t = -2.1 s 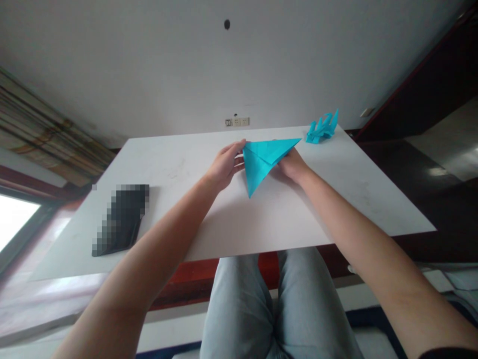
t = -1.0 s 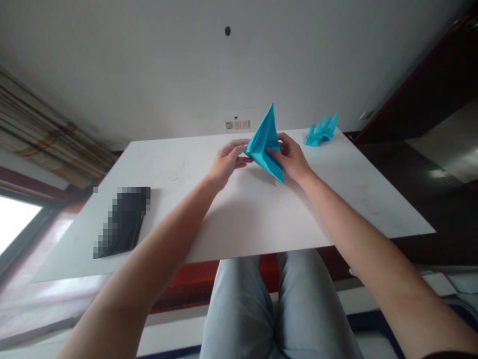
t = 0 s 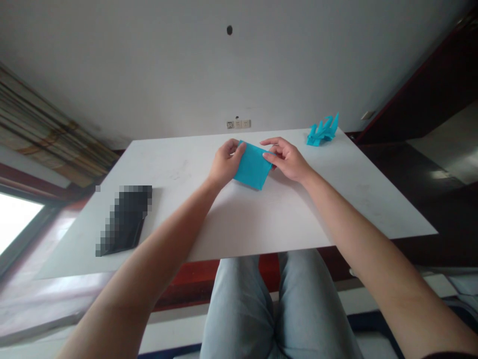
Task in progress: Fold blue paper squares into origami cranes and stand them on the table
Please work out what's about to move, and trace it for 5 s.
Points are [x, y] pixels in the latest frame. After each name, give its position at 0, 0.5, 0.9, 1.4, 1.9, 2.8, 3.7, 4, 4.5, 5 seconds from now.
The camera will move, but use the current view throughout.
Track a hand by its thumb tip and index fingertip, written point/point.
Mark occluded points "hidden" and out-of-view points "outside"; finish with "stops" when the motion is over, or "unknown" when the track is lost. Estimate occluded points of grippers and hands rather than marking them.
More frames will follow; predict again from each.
blue origami paper square: [253, 166] [253, 157] [251, 146] [262, 157] [260, 162] [263, 157] [248, 152] [258, 146] stops
left hand: [249, 141]/[241, 154] [249, 141]/[238, 150] [255, 145]/[250, 149] [263, 149]/[246, 167] [249, 136]/[246, 154] [260, 153]/[254, 159] [242, 141]/[241, 138] [244, 144]/[244, 139] [244, 149]/[246, 138] [245, 145]/[246, 141]
right hand: [261, 156]/[259, 147] [267, 149]/[271, 152] [267, 148]/[274, 152] [274, 137]/[278, 154] [270, 143]/[274, 157] [275, 138]/[282, 154] [258, 158]/[254, 157] [271, 143]/[268, 143] [277, 135]/[276, 137] [279, 137]/[277, 137]

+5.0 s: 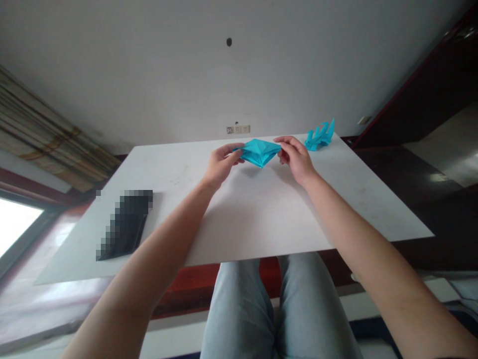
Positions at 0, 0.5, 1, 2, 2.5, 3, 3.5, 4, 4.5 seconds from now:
left hand: [244, 151]/[245, 147] [244, 152]/[243, 150] [243, 170]/[253, 157] [246, 154]/[238, 151] [241, 155]/[238, 152] [240, 153]/[239, 151] [238, 148]/[238, 149] [243, 154]/[243, 151] [245, 161]/[242, 156]
right hand: [277, 142]/[275, 142] [267, 154]/[266, 147] [265, 169]/[257, 153] [274, 145]/[276, 146] [278, 148]/[280, 145] [273, 152]/[277, 149] [274, 146]/[276, 146] [271, 152]/[272, 145] [265, 160]/[266, 154]

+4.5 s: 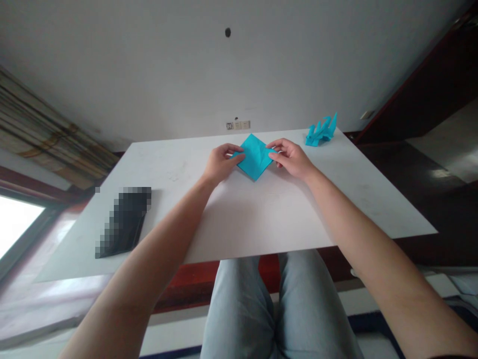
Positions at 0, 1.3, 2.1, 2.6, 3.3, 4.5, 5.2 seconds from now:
blue origami paper square: [254, 157] [255, 169] [257, 171] stops
left hand: [245, 157]/[241, 152] [248, 171]/[257, 170] [254, 177]/[257, 167] [252, 186]/[252, 163] [254, 179]/[246, 160] [248, 174]/[252, 161] [254, 174]/[252, 165]
right hand: [265, 156]/[266, 149] [269, 171]/[263, 168] [266, 167]/[265, 162] [264, 168]/[264, 167] [260, 174]/[257, 168] [261, 176]/[256, 176] [260, 180]/[255, 173]

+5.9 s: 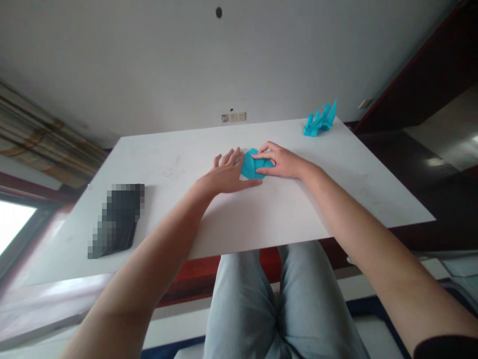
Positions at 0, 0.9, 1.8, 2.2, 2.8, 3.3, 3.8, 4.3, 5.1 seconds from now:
blue origami paper square: [254, 165] [253, 164] [253, 158] [256, 151] [249, 138] [250, 131] [255, 140] [254, 139] [250, 142]
left hand: [261, 182]/[245, 153] [253, 171]/[243, 160] [253, 147]/[242, 157] [257, 147]/[248, 151] [249, 137]/[245, 136] [248, 139]/[240, 140] [249, 152]/[244, 153] [253, 151]/[247, 148] [243, 136]/[236, 133]
right hand: [257, 174]/[249, 161] [258, 168]/[262, 155] [257, 155]/[262, 149] [258, 153]/[264, 149] [257, 154]/[260, 151] [267, 137]/[273, 141] [270, 135]/[276, 137] [270, 134]/[277, 137] [262, 149]/[268, 134]

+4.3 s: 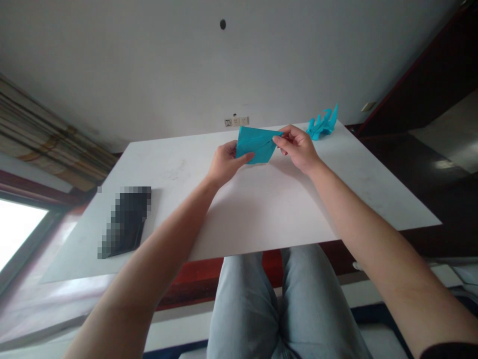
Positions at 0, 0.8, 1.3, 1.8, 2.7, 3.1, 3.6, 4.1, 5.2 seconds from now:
blue origami paper square: [257, 144] [252, 147] [262, 163] [259, 158] [260, 170] [260, 167] [265, 170] [246, 195] [262, 159]
left hand: [255, 155]/[250, 152] [246, 141]/[239, 138] [259, 153]/[253, 146] [256, 151]/[246, 145] [259, 157]/[257, 155] [255, 158]/[255, 152] [262, 165]/[257, 159] [258, 154]/[253, 160] [252, 162]/[246, 143]
right hand: [272, 139]/[279, 141] [264, 153]/[270, 138] [263, 160]/[266, 138] [261, 159]/[270, 149] [259, 160]/[261, 151] [262, 153]/[264, 149] [262, 149]/[263, 150] [260, 159]/[258, 157] [263, 152]/[269, 145]

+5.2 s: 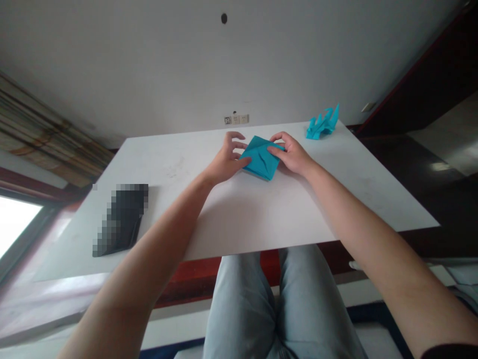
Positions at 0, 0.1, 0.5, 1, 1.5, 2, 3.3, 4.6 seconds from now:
blue origami paper square: [262, 158] [263, 156] [263, 160] [262, 162] [262, 164] [262, 165] [261, 162] [252, 163]
left hand: [252, 160]/[246, 141] [254, 164]/[251, 149] [256, 172]/[256, 156] [257, 174]/[255, 158] [254, 180]/[257, 161] [254, 178]/[256, 163] [249, 164]/[247, 158] [245, 155]/[240, 161]
right hand: [264, 150]/[270, 144] [265, 148]/[272, 141] [263, 152]/[264, 149] [261, 159]/[265, 152] [262, 156]/[269, 151] [263, 156]/[268, 151] [263, 163]/[262, 148] [266, 159]/[265, 161]

